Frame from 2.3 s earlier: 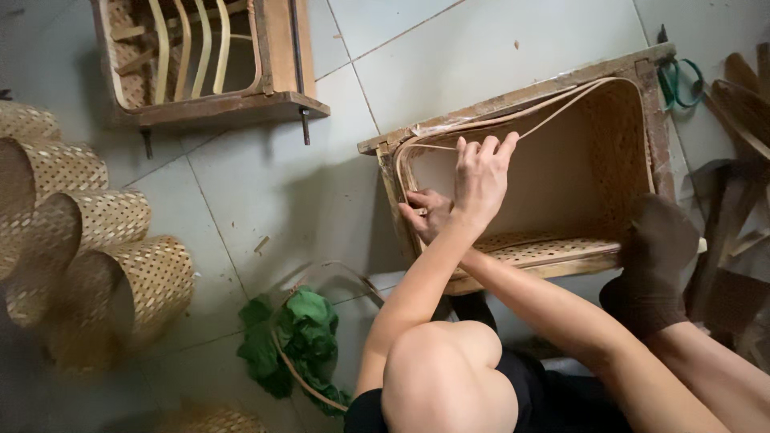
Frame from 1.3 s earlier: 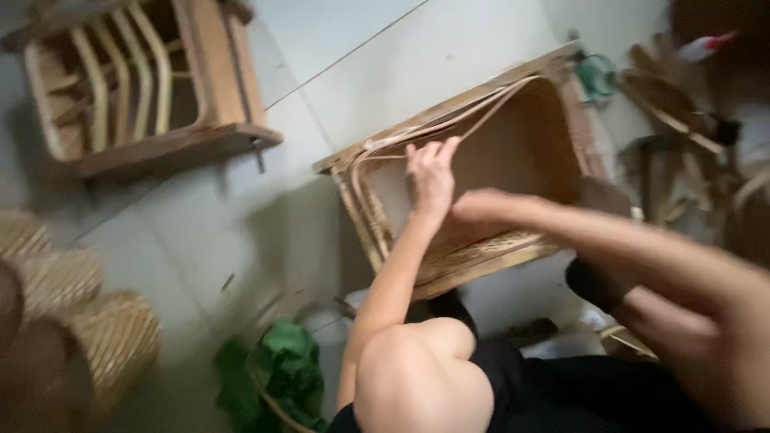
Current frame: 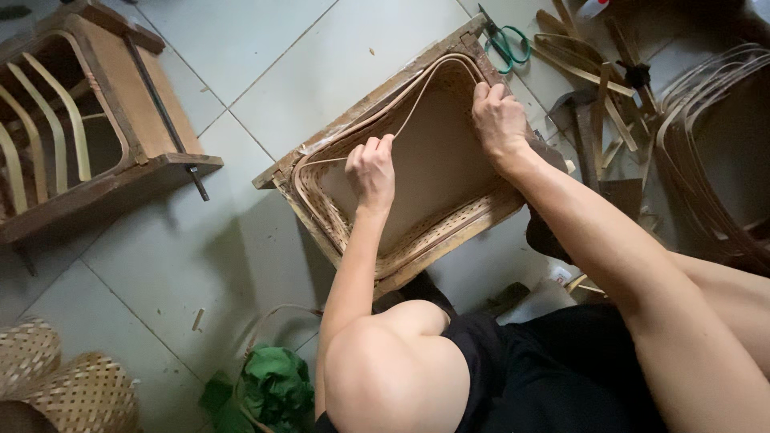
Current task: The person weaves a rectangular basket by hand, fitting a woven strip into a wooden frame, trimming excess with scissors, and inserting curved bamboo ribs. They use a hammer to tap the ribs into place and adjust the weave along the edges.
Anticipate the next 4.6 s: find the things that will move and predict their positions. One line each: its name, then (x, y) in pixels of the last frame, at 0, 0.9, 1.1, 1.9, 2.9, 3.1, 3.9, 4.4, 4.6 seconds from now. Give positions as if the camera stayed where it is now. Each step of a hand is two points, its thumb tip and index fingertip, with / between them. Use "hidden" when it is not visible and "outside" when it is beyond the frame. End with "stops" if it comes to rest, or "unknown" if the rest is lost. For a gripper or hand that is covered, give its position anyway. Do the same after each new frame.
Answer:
wooden mold frame with woven basket: (403, 168) (414, 158) (407, 158) (419, 169) (411, 167) (406, 168) (415, 164) (401, 190) (397, 192)
thin bamboo rim hoop: (392, 138) (388, 126) (386, 127) (400, 138) (385, 134) (370, 142) (371, 137) (376, 129) (376, 129)
left hand: (385, 140)/(388, 134) (390, 130)/(378, 129) (390, 132)/(377, 133) (406, 138)/(362, 110) (395, 141)/(361, 106) (287, 201)/(276, 207) (305, 209)/(294, 219) (291, 224)/(281, 214) (291, 226)/(268, 218)
right hand: (488, 91)/(490, 90) (606, 121)/(590, 99) (532, 177)/(507, 163) (433, 263)/(437, 250) (412, 238)/(408, 222) (390, 153)/(370, 140) (390, 148)/(365, 139) (503, 77)/(500, 60) (555, 98)/(553, 89)

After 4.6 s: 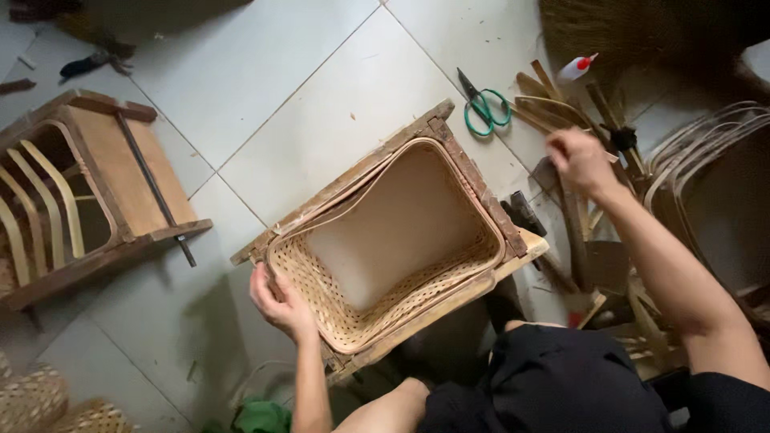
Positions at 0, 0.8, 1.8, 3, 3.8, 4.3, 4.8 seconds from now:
wooden mold frame with woven basket: (387, 241) (397, 227) (396, 215) (400, 218) stops
hammer with wooden handle: (573, 223) (504, 150) (340, 253) (538, 200) (533, 195) stops
left hand: (283, 276)/(261, 268) (298, 264)/(277, 252) (333, 300)/(302, 277) (352, 335)/(351, 334) (351, 329)/(350, 330) (319, 283)/(314, 282) (319, 286)/(317, 284)
right hand: (546, 147)/(544, 137) (502, 172)/(494, 162) (340, 255)/(309, 241) (505, 207)/(496, 191) (412, 292)/(404, 284) (412, 297)/(406, 287) (413, 299)/(406, 289)

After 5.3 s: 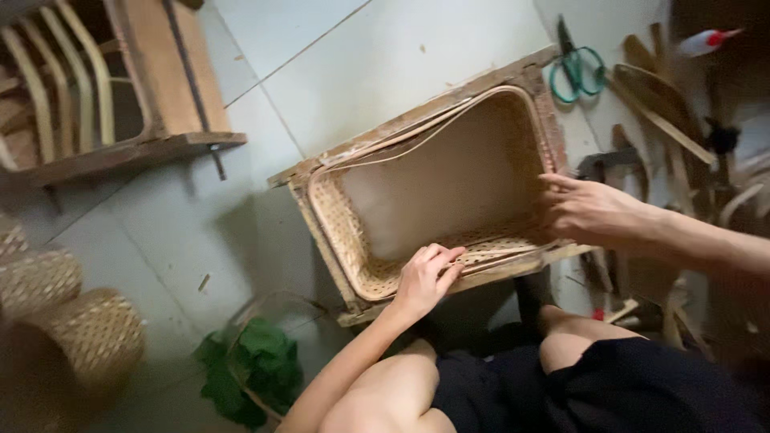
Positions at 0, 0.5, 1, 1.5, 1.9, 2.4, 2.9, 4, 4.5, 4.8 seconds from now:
wooden mold frame with woven basket: (431, 192) (430, 194) (417, 164) (427, 161) (430, 160) (381, 160) (380, 148) (422, 245) (431, 255) (423, 230)
thin bamboo rim hoop: (405, 153) (404, 154) (392, 112) (391, 109) (394, 108) (442, 178) stops
curved bamboo rib: hidden hidden hidden hidden hidden hidden (677, 201) (451, 222) (454, 231) (442, 203)
left hand: (463, 268)/(462, 247) (460, 295)/(469, 250) (442, 247)/(428, 221) (452, 254)/(433, 216) (447, 252)/(434, 219) (379, 252)/(382, 210) (479, 220)/(455, 193) (522, 223)/(510, 182) (510, 213)/(511, 194) (508, 206)/(502, 205)
right hand: (566, 232)/(553, 232) (556, 231)/(553, 227) (405, 191)/(393, 181) (306, 180)/(318, 180) (307, 183)/(313, 183) (642, 142)/(643, 132) (631, 205)/(643, 195) (394, 119)/(398, 102) (371, 128)/(390, 119) (375, 132)/(386, 116)

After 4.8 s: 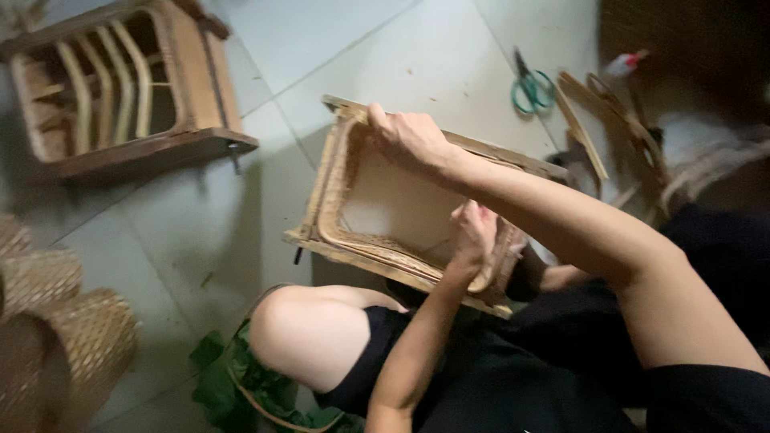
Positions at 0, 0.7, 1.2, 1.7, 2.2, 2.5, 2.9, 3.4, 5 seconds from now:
wooden mold frame with woven basket: (415, 207) (423, 205) (423, 205) (399, 224) (389, 222) (408, 213) (426, 214) (417, 199) (417, 199)
curved bamboo rib: (431, 174) (405, 179) (428, 177) (438, 186) stops
curved bamboo rib: hidden hidden hidden (613, 129) (625, 146) outside (458, 190) (412, 199) (398, 183)
left hand: (487, 203)/(482, 203) (470, 201)/(461, 201) (462, 188)/(458, 192) (447, 275)/(454, 258) (455, 264)/(455, 249) (486, 237)/(479, 213) (516, 235)/(481, 187) (479, 225)/(478, 224) (420, 182)/(423, 181)
right hand: (374, 134)/(383, 122) (357, 160)/(358, 154) (510, 89)/(503, 72) (634, 173)/(641, 169) (637, 190)/(643, 178) outside (391, 154)/(393, 124) (351, 164)/(364, 157) (431, 215)/(430, 191)

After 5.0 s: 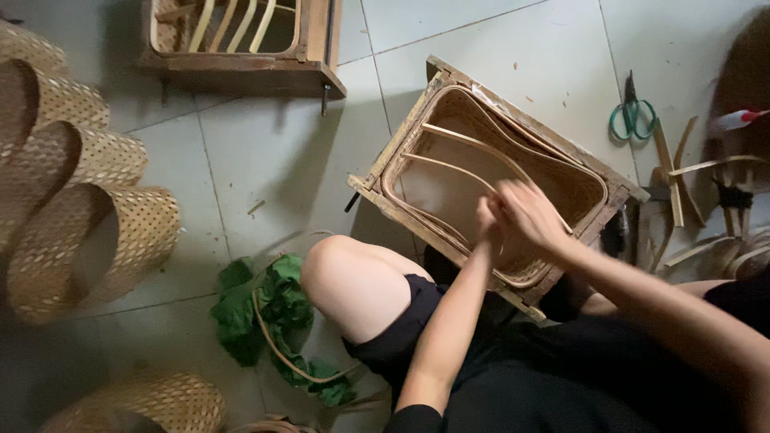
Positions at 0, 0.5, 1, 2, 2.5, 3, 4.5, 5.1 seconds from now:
wooden mold frame with woven basket: (493, 186) (486, 165) (508, 115) (509, 134) (492, 147) (494, 166) (482, 177) (488, 173)
thin bamboo rim hoop: (511, 141) (511, 141) (511, 141) (502, 80) (509, 93) (527, 112) (556, 95) (556, 95)
curved bamboo rib: (469, 176) (526, 159) stops
curved bamboo rib: (669, 174) (669, 174) (669, 174) (669, 174) (669, 174) (669, 174) (649, 208) (724, 222)
left hand: (486, 182)/(485, 183) outside unknown
right hand: (489, 215)/(496, 192) (499, 269)/(485, 235) (572, 193)/(551, 169) (495, 205)/(482, 188) (568, 236)/(562, 230) (570, 255)/(571, 250) (605, 239)/(618, 241) outside

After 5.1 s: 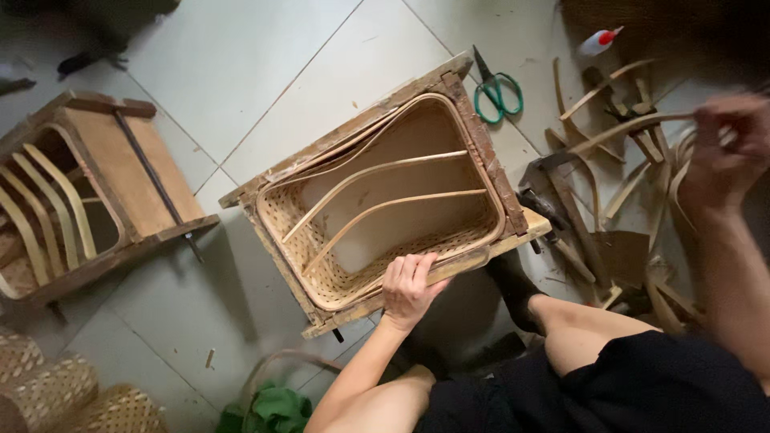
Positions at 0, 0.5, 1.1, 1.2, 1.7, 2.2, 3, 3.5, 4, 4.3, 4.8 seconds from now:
thin bamboo rim hoop: (351, 156) (351, 156) (351, 156) (359, 134) (357, 134) (359, 130) (351, 156) (351, 156) (351, 156) (351, 156) (349, 145)
curved bamboo rib: (632, 124) (450, 172) (452, 170) (454, 170) (453, 172) (449, 173) (442, 170) stops
curved bamboo rib: (604, 83) (604, 83) (604, 83) (604, 83) (604, 83) (604, 83) (609, 78) (455, 161) (419, 193) (425, 190) (426, 193)
left hand: (444, 280)/(434, 255) (449, 277)/(438, 254) (409, 174)/(397, 166) (385, 148)/(378, 131) (376, 136)/(376, 125) (375, 131)/(371, 123) (423, 289)/(403, 261) (427, 287)/(412, 265) (431, 287)/(416, 272) (382, 189)/(368, 177) (355, 148)/(350, 141)
right hand: (694, 119)/(693, 123) (414, 104)/(412, 110) (420, 113)/(425, 131) (418, 120)/(425, 123) (417, 126)/(426, 124) (413, 133)/(418, 131) (572, 104)/(574, 93) (430, 115)/(414, 104) (385, 137)/(387, 138) (391, 132)/(398, 148) (392, 146)/(395, 144)

